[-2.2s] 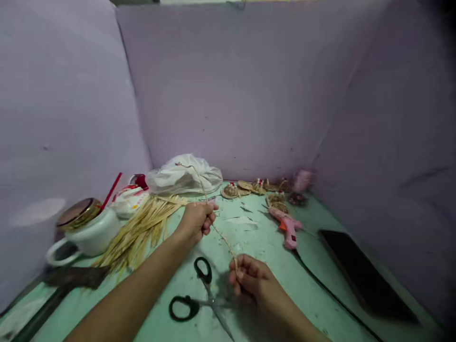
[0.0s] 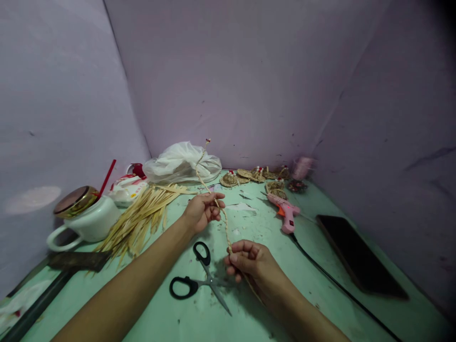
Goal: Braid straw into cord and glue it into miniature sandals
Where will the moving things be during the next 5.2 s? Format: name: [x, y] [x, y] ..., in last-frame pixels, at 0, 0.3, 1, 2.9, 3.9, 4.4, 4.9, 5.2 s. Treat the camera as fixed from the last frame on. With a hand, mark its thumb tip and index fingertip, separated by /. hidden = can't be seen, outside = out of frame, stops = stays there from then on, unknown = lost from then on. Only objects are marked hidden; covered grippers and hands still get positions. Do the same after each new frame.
black-handled scissors: [210, 281] [210, 281] [210, 281] hidden [213, 249] [196, 235] stops
braided straw cord: [227, 228] [239, 231] [241, 242] [248, 238] [237, 245] [221, 263] [218, 259] [231, 246]
left hand: [216, 194]/[224, 196] [229, 203]/[233, 214] [244, 222]/[234, 229] unknown
right hand: [226, 257]/[232, 251] [232, 245]/[239, 242] [241, 253]/[232, 250] [245, 241]/[240, 232] [239, 253]/[232, 239] [226, 286]/[221, 260] [221, 272]/[220, 269] [231, 253]/[231, 252]

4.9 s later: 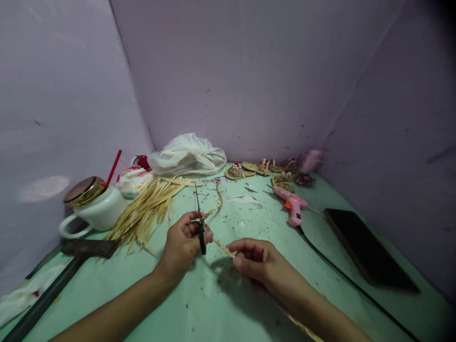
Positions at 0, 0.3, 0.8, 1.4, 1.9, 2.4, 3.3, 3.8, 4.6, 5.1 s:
black-handled scissors: [200, 221] [201, 224] [220, 240] [222, 243] [222, 244] [223, 246] [208, 229] [196, 220] [204, 226] [198, 223]
braided straw cord: [225, 249] [238, 237] [237, 236] [235, 239] [235, 240] [235, 241] [221, 261] [218, 261] [223, 258] [223, 257]
left hand: [216, 233]/[204, 218] [210, 236]/[206, 220] [208, 257]/[221, 232] [208, 260]/[224, 237] [207, 260]/[224, 240] [208, 259]/[225, 244] [225, 247]/[215, 229] [212, 231]/[202, 216] [219, 239]/[208, 222] [217, 236]/[202, 219]
right hand: [228, 261]/[227, 258] [238, 243]/[237, 242] [241, 244]/[235, 236] [240, 247]/[236, 240] [240, 248]/[236, 242] [239, 248]/[236, 245] [220, 272]/[224, 270] [222, 278]/[227, 277] [219, 273]/[229, 276] [223, 268]/[224, 262]

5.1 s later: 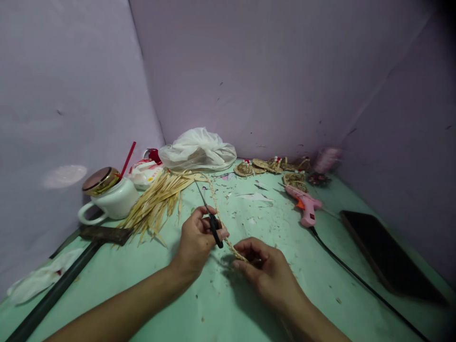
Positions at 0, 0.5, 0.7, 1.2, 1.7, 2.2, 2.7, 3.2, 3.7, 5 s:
black-handled scissors: [211, 217] [216, 217] [228, 227] [233, 236] [233, 240] [233, 241] [232, 241] [224, 224] [230, 237] [224, 232]
braided straw cord: [234, 252] [235, 246] [249, 233] [250, 234] [250, 243] [247, 244] [247, 242] [250, 230] stops
left hand: [229, 230]/[214, 213] [228, 229]/[219, 217] [223, 249]/[229, 226] [219, 252]/[233, 225] [214, 254]/[235, 230] [214, 256]/[238, 229] [213, 256]/[237, 232] [213, 241]/[228, 218] [217, 248]/[233, 225] [209, 240]/[230, 227]
right hand: [234, 263]/[235, 257] [235, 252]/[235, 251] [249, 238]/[247, 237] [252, 241]/[246, 235] [254, 249]/[248, 242] [247, 249]/[244, 246] [247, 246]/[245, 245] [250, 234]/[246, 230] [256, 229]/[247, 227] [255, 234]/[247, 224]

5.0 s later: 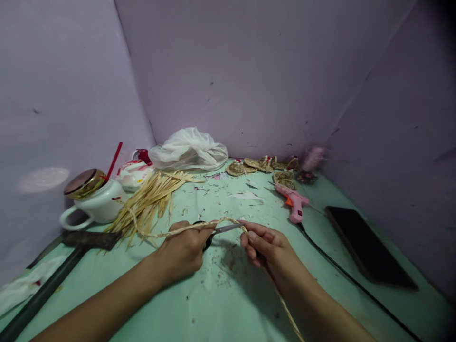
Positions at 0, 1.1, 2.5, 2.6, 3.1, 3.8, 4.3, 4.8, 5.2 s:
black-handled scissors: [215, 232] [214, 231] [217, 230] [217, 230] [192, 206] [200, 214] [204, 212] [209, 219] [212, 222]
braided straw cord: [242, 227] [240, 232] [249, 227] [249, 227] [241, 233] [220, 249] [224, 245] [236, 232] [257, 227]
left hand: [200, 241]/[221, 227] [220, 244]/[219, 239] [203, 241]/[216, 225] [202, 241]/[216, 225] [204, 217]/[197, 205] [216, 225]/[205, 211] [214, 226]/[207, 212] [216, 234]/[214, 221] [217, 237]/[215, 223]
right hand: [243, 232]/[237, 223] [238, 235]/[237, 234] [249, 230]/[248, 223] [249, 229]/[249, 224] [241, 238]/[241, 235] [221, 267]/[217, 257] [223, 258]/[223, 252] [236, 243]/[230, 232] [241, 230]/[237, 226]

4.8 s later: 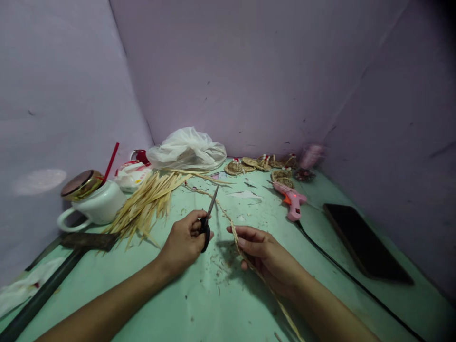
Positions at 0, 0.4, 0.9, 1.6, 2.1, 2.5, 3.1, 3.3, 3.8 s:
black-handled scissors: [207, 219] [210, 221] [198, 212] [197, 214] [214, 228] [213, 228] [191, 207] [188, 205] [198, 214]
braided straw cord: [234, 231] [254, 225] [223, 260] [231, 237] [240, 229] [240, 229] [212, 249] [203, 262] [212, 256]
left hand: [214, 234]/[212, 220] [215, 236]/[213, 222] [215, 223]/[202, 209] [200, 228]/[202, 211] [200, 244]/[213, 225] [197, 243]/[213, 226] [205, 213]/[199, 206] [202, 217]/[194, 203] [214, 229]/[203, 212]
right hand: [233, 242]/[228, 231] [239, 229]/[235, 225] [218, 261]/[198, 276] [228, 249]/[223, 237] [236, 240]/[231, 227] [237, 239]/[231, 225] [223, 271]/[211, 267] [226, 294]/[213, 302] [213, 273]/[205, 266]

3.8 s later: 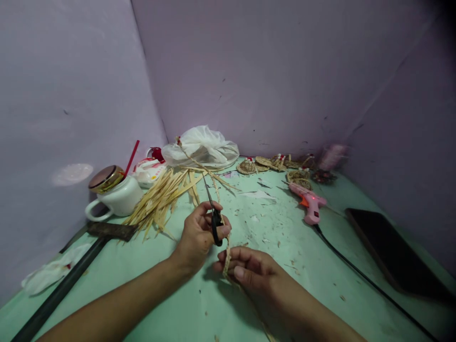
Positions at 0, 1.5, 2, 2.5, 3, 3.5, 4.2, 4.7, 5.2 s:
black-handled scissors: [214, 211] [230, 233] [232, 236] [231, 235] [216, 214] [216, 211] [234, 233] [233, 239] [232, 238]
braided straw cord: [228, 253] [241, 224] [240, 229] [243, 231] [231, 248] [234, 241] [248, 225] [245, 234] [247, 231]
left hand: [230, 227]/[218, 209] [213, 248]/[232, 228] [211, 251]/[236, 232] [215, 245]/[234, 231] [229, 225]/[221, 213] [231, 225]/[220, 211] [219, 248]/[235, 228] [213, 252]/[232, 235] [214, 249]/[230, 246]
right hand: [231, 270]/[221, 262] [249, 240]/[244, 238] [249, 244]/[243, 241] [251, 239]/[247, 242] [236, 265]/[232, 263] [234, 253]/[234, 252] [254, 236]/[250, 230] [248, 245]/[246, 241] [249, 241]/[245, 238]

